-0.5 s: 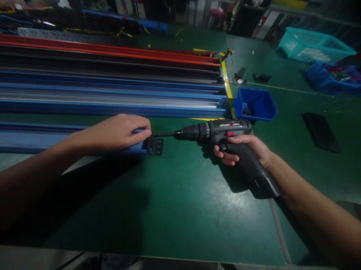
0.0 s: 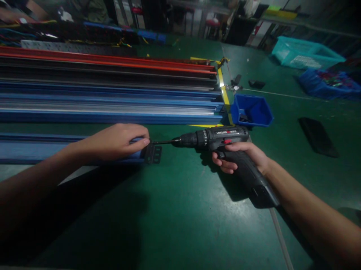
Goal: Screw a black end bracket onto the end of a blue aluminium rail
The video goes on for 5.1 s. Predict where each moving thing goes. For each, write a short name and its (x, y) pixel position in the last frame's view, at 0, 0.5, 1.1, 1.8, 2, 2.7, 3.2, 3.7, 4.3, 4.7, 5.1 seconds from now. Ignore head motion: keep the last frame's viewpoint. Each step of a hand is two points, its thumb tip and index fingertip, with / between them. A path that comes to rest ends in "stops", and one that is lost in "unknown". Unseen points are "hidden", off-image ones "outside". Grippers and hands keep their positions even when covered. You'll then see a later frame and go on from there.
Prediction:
blue aluminium rail: (59, 149) (53, 149) (50, 149) (49, 150) (50, 151) (43, 150) (35, 151) (33, 151) (32, 151) (29, 152) (34, 151)
right hand: (225, 148)/(216, 156) (226, 150)/(215, 156) (227, 151)/(215, 157) (226, 156)/(217, 162) (226, 157)/(218, 162) (225, 157)/(218, 163) (225, 155)/(215, 162) (224, 155)/(215, 162) stops

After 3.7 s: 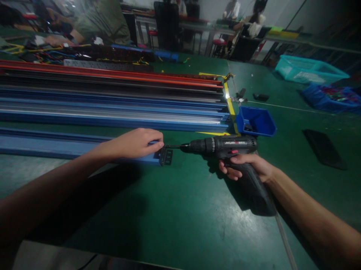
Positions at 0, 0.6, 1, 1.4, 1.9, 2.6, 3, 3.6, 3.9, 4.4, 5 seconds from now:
blue aluminium rail: (76, 147) (75, 147) (73, 147) (76, 147) (77, 146) (77, 147) (78, 147) (79, 147) (78, 147) (81, 148) (83, 148)

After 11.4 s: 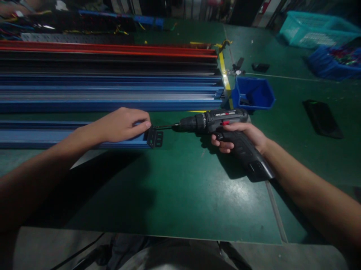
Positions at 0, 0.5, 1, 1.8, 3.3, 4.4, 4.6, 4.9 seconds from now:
blue aluminium rail: (61, 135) (61, 135) (61, 135) (66, 135) (70, 135) (78, 136) (81, 136) (89, 134)

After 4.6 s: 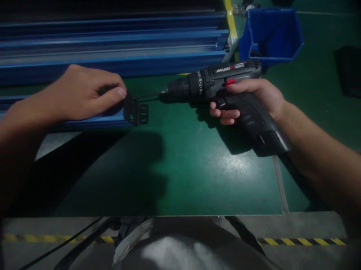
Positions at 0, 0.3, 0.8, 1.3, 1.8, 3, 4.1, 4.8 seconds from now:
blue aluminium rail: (23, 113) (35, 110) (9, 114) outside outside outside stops
left hand: (121, 92)/(119, 97) (121, 92)/(119, 96) (124, 92)/(121, 100) (127, 94)/(124, 103) (128, 94)/(124, 104) stops
right hand: (221, 88)/(212, 101) (220, 86)/(211, 101) (218, 90)/(213, 103) (223, 88)/(214, 100) (225, 89)/(215, 100) (228, 98)/(217, 109) (227, 99)/(215, 112) (227, 100)/(216, 112)

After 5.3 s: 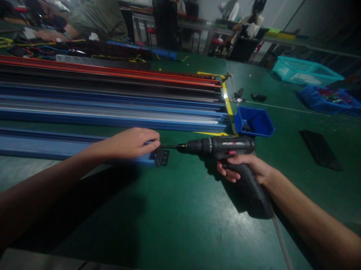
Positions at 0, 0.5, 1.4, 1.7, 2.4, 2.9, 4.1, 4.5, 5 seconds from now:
blue aluminium rail: (72, 147) (67, 146) (56, 148) (59, 148) (61, 147) (66, 147) (65, 146) (62, 147) (62, 147)

